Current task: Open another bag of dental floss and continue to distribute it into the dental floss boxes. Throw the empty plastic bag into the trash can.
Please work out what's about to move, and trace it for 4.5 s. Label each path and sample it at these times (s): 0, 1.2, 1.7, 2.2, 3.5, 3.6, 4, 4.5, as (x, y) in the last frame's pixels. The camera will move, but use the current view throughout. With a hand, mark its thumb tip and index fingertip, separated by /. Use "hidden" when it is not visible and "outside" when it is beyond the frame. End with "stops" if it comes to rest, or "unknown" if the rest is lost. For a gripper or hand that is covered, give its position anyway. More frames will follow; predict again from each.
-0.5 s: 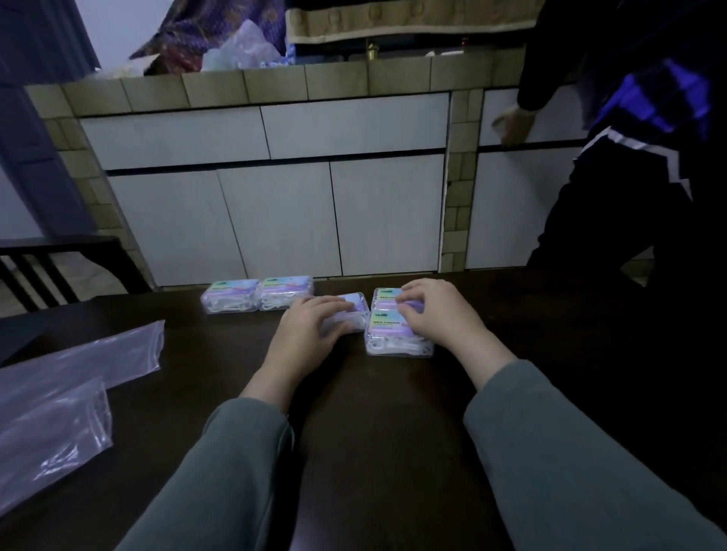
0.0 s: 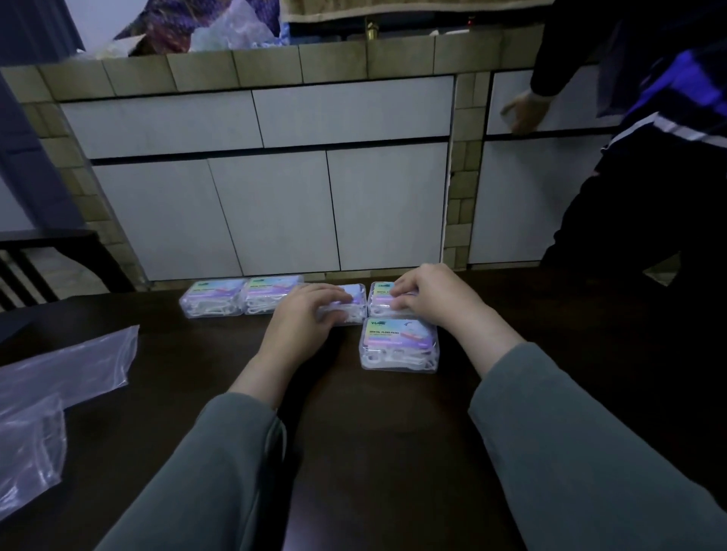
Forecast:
clear dental floss box with pastel label: (341, 303) (328, 291) stops
clear dental floss box with pastel label: (399, 344) (392, 343) (429, 330) (449, 298) (443, 286) stops
empty clear plastic bag: (70, 369) (70, 369) (70, 369) (70, 369) (70, 369) (70, 369) (90, 364) (102, 359)
empty clear plastic bag: (30, 454) (30, 454) (30, 454) (30, 454) (30, 454) (30, 454) outside outside
left hand: (343, 311)/(347, 295) (345, 330)/(332, 307) (342, 343)/(330, 327) (343, 341)/(330, 332) (114, 394)/(120, 385) (62, 414)/(64, 401) (31, 426)/(12, 432) (11, 441)/outside
right hand: (390, 302)/(389, 288) (360, 339)/(369, 328) (436, 337)/(415, 308) (449, 314)/(438, 282) (143, 380)/(144, 365) (97, 396)/(101, 379) (49, 397)/(86, 370) (53, 418)/(69, 360)

